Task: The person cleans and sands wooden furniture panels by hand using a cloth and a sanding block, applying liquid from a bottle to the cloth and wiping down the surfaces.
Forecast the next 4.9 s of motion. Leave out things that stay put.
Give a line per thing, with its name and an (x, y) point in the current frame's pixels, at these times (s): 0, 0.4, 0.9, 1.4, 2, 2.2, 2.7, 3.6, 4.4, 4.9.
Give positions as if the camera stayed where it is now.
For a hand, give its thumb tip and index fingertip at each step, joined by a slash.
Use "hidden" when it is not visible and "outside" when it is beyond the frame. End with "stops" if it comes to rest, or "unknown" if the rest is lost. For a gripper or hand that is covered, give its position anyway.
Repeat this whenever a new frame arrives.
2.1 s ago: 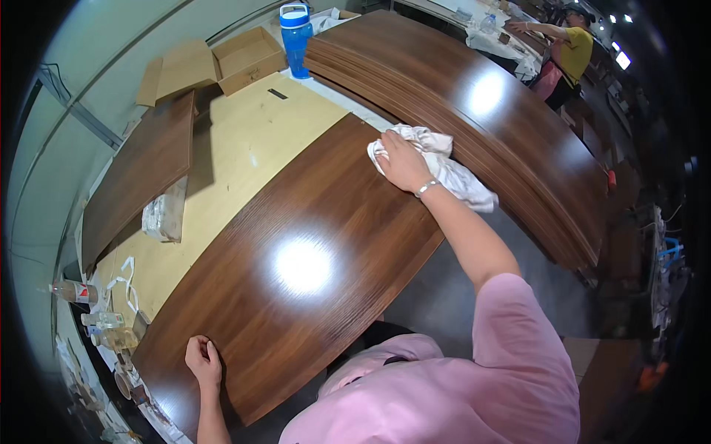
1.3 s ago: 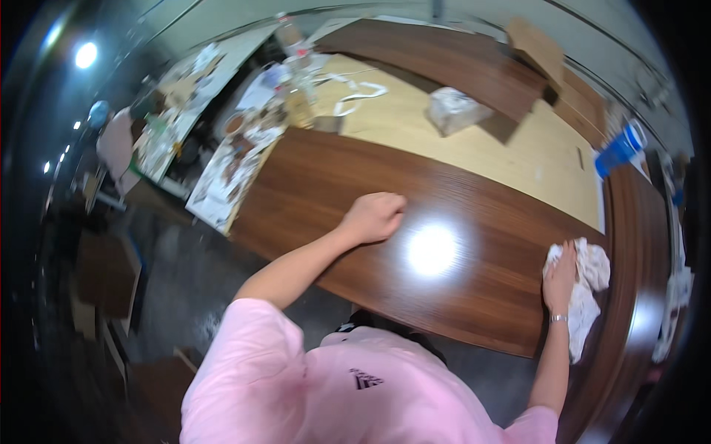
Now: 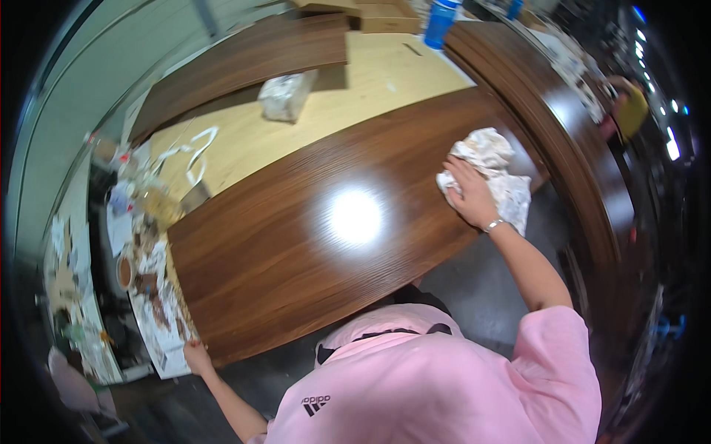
stained white cloth: (492, 175) (481, 174) (515, 182) (533, 197) (531, 199) (530, 197) (523, 220) (502, 267) (497, 266) (496, 268)
dark wood-grain panel: (344, 222) (335, 222) (376, 192) stops
small metal scraper blade: hidden hidden (433, 136) (494, 134) (483, 116) (474, 100) (523, 173) (506, 146) stops
left hand: (197, 342)/(195, 343) (174, 351)/(174, 354) (424, 134)/(427, 132) (485, 134)/(488, 133) (472, 111)/(472, 110) (470, 102)/(469, 102) (513, 170)/(517, 172) (499, 145)/(502, 141) stops
right hand: (451, 189)/(448, 166) (432, 193)/(433, 169) (481, 201)/(488, 195) (506, 206)/(515, 205) (508, 208)/(517, 209) (508, 208)/(516, 207) (512, 228)/(516, 226) (500, 258)/(501, 263) (495, 257)/(497, 262) (495, 259)/(496, 262)

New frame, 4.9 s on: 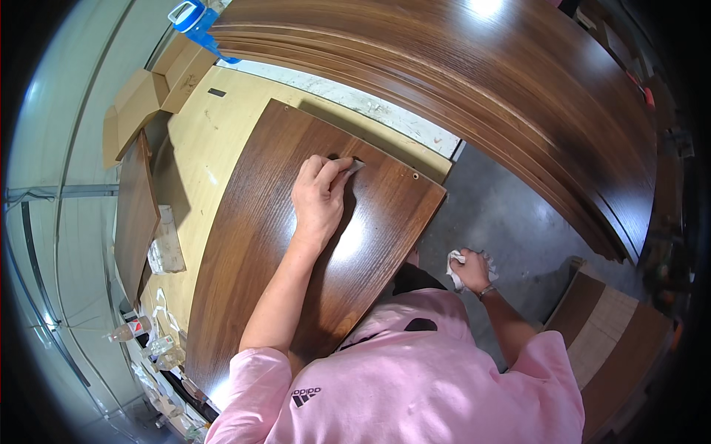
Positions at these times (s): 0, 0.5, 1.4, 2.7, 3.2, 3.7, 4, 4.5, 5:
small metal scraper blade: (354, 166) (356, 167) (393, 173) (394, 179) (327, 150) (322, 150) (314, 146) (307, 140) (307, 139)
left hand: (339, 174)/(346, 162) (341, 174)/(344, 164) (376, 178)/(383, 169) (379, 180)/(384, 173) (318, 159)/(316, 149) (313, 156)/(311, 149) (307, 152)/(305, 146) (299, 148)/(295, 143) (300, 148)/(297, 144)

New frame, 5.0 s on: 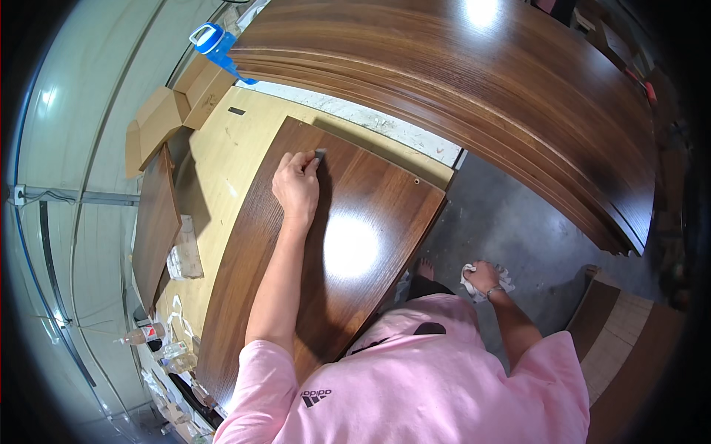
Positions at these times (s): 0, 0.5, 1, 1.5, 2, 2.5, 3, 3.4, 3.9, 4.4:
stained white cloth: (475, 282) (473, 282) (473, 282) (475, 284) (474, 260) (384, 141) (488, 194) (503, 206) (224, 388) (223, 401)
small metal scraper blade: (320, 153) (369, 177) (400, 193) (402, 204) (279, 232) (292, 231) (251, 277) (237, 416) hidden hidden
left hand: (314, 161)/(311, 157) (362, 186)/(359, 179) (391, 202)/(391, 192) (387, 211)/(391, 203) (276, 236)/(277, 235) (288, 235)/(285, 233) (253, 286)/(252, 284) (236, 417)/(234, 415) (228, 407)/(218, 399) (206, 407)/(213, 406)
right hand: (466, 272)/(473, 271) (464, 272)/(471, 270) (464, 273)/(470, 272) (465, 275)/(472, 274) (483, 240)/(485, 246) (315, 155)/(311, 122) (476, 155)/(474, 158) (480, 151)/(488, 143) (191, 374)/(192, 369) (199, 373)/(198, 368)

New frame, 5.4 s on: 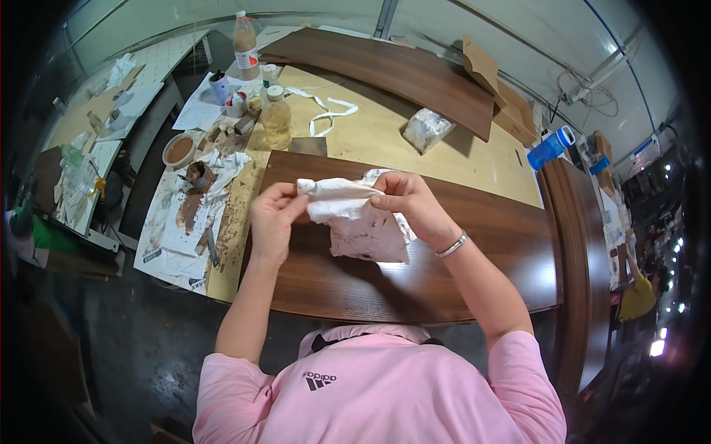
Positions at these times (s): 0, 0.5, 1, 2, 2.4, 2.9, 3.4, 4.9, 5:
stained white cloth: (358, 216) (335, 233) (310, 236) (333, 214) (332, 213) (336, 223) (331, 225) (438, 192) (452, 193)
clear bottle of yellowish liquid: (276, 120) (276, 120) (275, 120) (358, 149) (356, 147) (306, 109) (284, 118) stops
left hand: (306, 197)/(304, 187) (324, 235)/(328, 221) (288, 236)/(290, 222) (285, 181)/(297, 175) (288, 183)/(300, 175) (291, 203)/(306, 196) (279, 199)/(291, 195) (463, 214)/(465, 197) (473, 216)/(479, 197)
right hand: (367, 202)/(375, 204) (330, 158)/(330, 161) (270, 133)/(279, 113) (371, 153)/(354, 139) (369, 148)/(352, 135) (297, 125)/(307, 93) (308, 131)/(320, 105) (515, 309)/(524, 297) (515, 309)/(525, 298)

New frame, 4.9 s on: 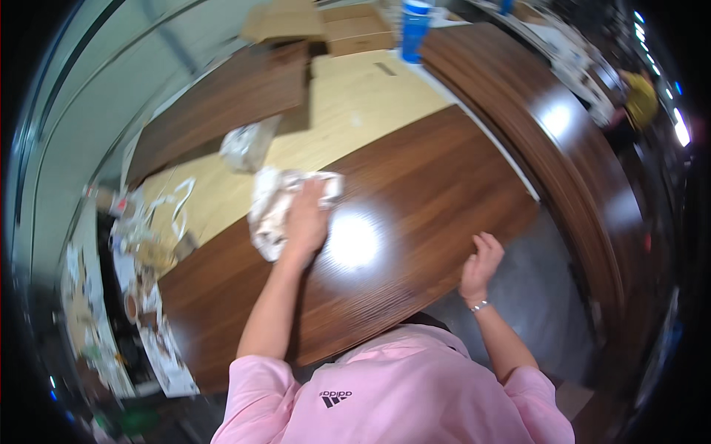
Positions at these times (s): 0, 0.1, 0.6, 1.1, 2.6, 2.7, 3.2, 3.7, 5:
stained white cloth: (283, 205) (297, 194) (403, 126) (425, 134) (495, 205) (482, 185) (497, 201) (429, 140) (457, 198)
dark wood-grain panel: (350, 246) (350, 246) (350, 246) (350, 246) (350, 246) (350, 246) (350, 246) (350, 246) (329, 257)
left hand: (328, 202)/(322, 180) (343, 193)/(337, 167) (438, 139)/(438, 122) (455, 154)/(457, 133) (487, 222)/(515, 216) (480, 220)/(509, 214) (494, 233)/(526, 228) (449, 168)/(459, 148) (471, 237)/(478, 222)
right hand: (473, 258)/(476, 238) (470, 261)/(476, 240) (446, 289)/(455, 258) (438, 297)/(444, 273) (434, 293)/(439, 267) (432, 293)/(441, 267) (438, 291)/(445, 267) (439, 295)/(445, 269) (456, 292)/(465, 265)

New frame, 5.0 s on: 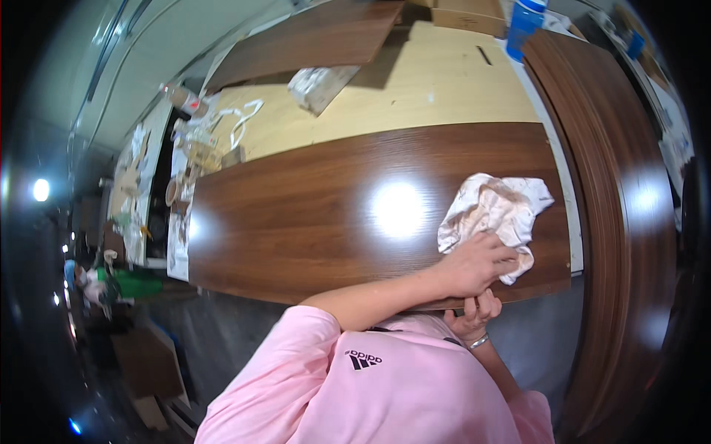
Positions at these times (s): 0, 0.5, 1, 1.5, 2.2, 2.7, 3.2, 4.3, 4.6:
stained white cloth: (492, 219) (346, 225) (331, 260) (238, 266) (299, 273) (212, 288) (214, 284) (165, 250) (185, 281)
dark wood-grain panel: (372, 216) (364, 220) (349, 221) (342, 222) (343, 221) (319, 225) (297, 232) (263, 178) (294, 150)
left hand: (486, 266)/(502, 255) (364, 268)/(381, 261) (354, 302)/(369, 293) (267, 287)/(271, 279) (337, 306)/(345, 299) (214, 288)/(213, 284) (232, 274)/(231, 267) (130, 278)/(129, 265) (148, 283)/(148, 273)
right hand: (445, 310)/(468, 291) (453, 305)/(475, 282) (472, 302)/(490, 280) (477, 303)/(489, 279) (489, 304)/(492, 278) (448, 308)/(444, 278) (366, 307)/(354, 268) (339, 184)/(311, 154) (328, 69)/(341, 48)

